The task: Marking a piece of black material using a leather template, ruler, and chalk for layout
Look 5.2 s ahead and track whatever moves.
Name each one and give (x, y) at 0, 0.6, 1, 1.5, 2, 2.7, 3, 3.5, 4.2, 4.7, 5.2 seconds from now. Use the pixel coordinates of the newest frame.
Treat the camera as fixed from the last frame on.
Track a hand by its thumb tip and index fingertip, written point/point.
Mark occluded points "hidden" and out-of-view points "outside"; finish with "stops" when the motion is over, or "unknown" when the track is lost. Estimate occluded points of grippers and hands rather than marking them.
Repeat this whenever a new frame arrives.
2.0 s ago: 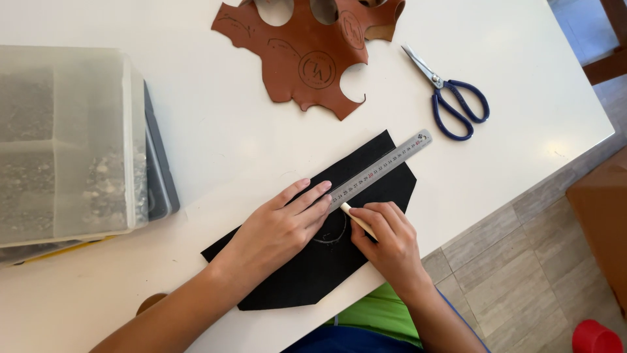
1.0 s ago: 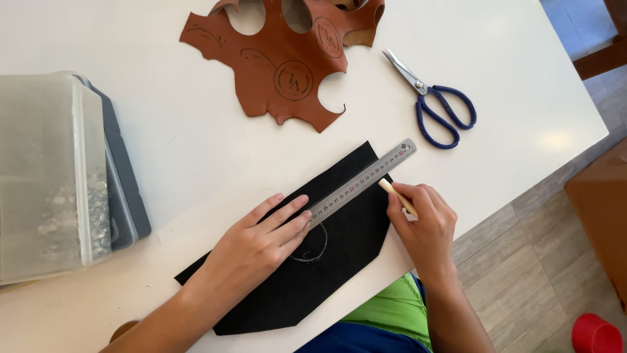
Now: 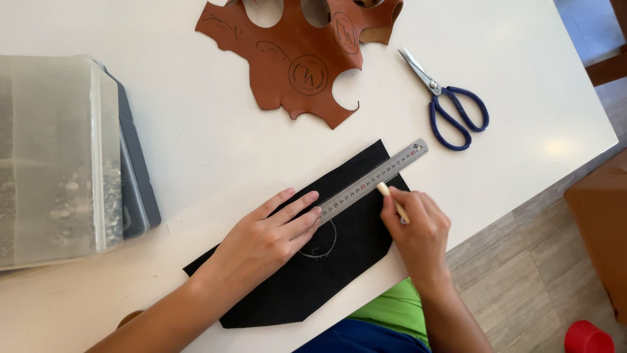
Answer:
steel ruler: (308, 222) (309, 222) (307, 223) (307, 223) (306, 224) (307, 224) (307, 222) (309, 223) (305, 225) (320, 257) (316, 244)
white chalk stick: (394, 202) (346, 234) (347, 258) (303, 266) (291, 268) (211, 331) (359, 260) (394, 170) (407, 166) (432, 179) (426, 189)
left hand: (298, 229)/(317, 221) (299, 231)/(317, 218) (292, 223)/(316, 218) (292, 215)/(315, 216) (294, 216)/(314, 220) (291, 214)/(316, 221) (295, 218)/(315, 222) (263, 297)/(234, 251) (212, 301)/(189, 298) (208, 332)/(209, 317) (212, 308)/(203, 286)
right hand: (388, 196)/(391, 198) (341, 228)/(345, 227) (341, 253)/(342, 246) (299, 262)/(300, 259) (286, 268)/(290, 266) (212, 336)/(218, 320) (360, 266)/(357, 254) (392, 192)/(382, 176) (409, 183)/(406, 170) (423, 195)/(425, 189) (410, 205)/(404, 187)

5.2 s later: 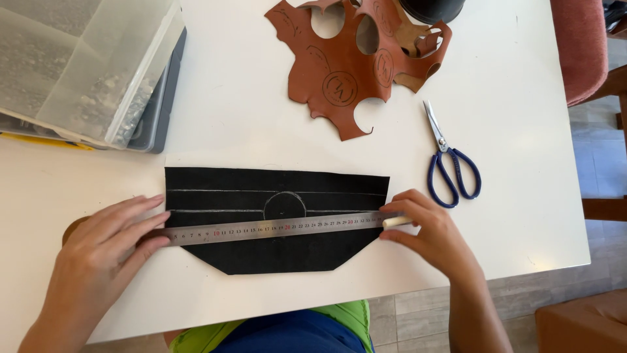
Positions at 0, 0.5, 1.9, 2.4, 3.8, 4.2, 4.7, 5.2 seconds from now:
white chalk stick: (400, 222) (399, 207) (403, 214) (397, 215) (394, 208) stops
left hand: (166, 243)/(169, 218) (165, 253)/(174, 226) (170, 259)/(178, 228) (159, 250)/(179, 228) (170, 244)/(177, 227) (167, 247)/(177, 225) (166, 244)/(176, 227) (171, 241)/(174, 229)
right hand: (380, 231)/(381, 213) (386, 220)/(382, 205) (387, 225)/(388, 206) (391, 213)/(383, 203) (382, 209)/(381, 199) stops

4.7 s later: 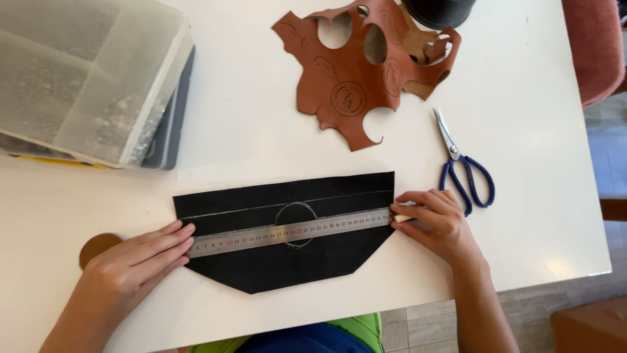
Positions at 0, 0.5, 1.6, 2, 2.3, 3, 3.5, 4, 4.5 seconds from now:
left hand: (182, 261)/(191, 243) (186, 258)/(189, 245) (188, 258)/(192, 245) (191, 260)/(193, 245) (189, 256)/(192, 243) (188, 254)/(189, 238) (174, 273)/(191, 238) (164, 290)/(194, 250) (178, 252)/(189, 243)
right hand: (393, 218)/(395, 210) (396, 219)/(394, 211) (396, 220)/(396, 212) (396, 221)/(397, 215) (395, 222)/(397, 215) (398, 224)/(400, 217) (395, 221)/(398, 213) (395, 220)/(400, 212) (410, 232)/(409, 213)

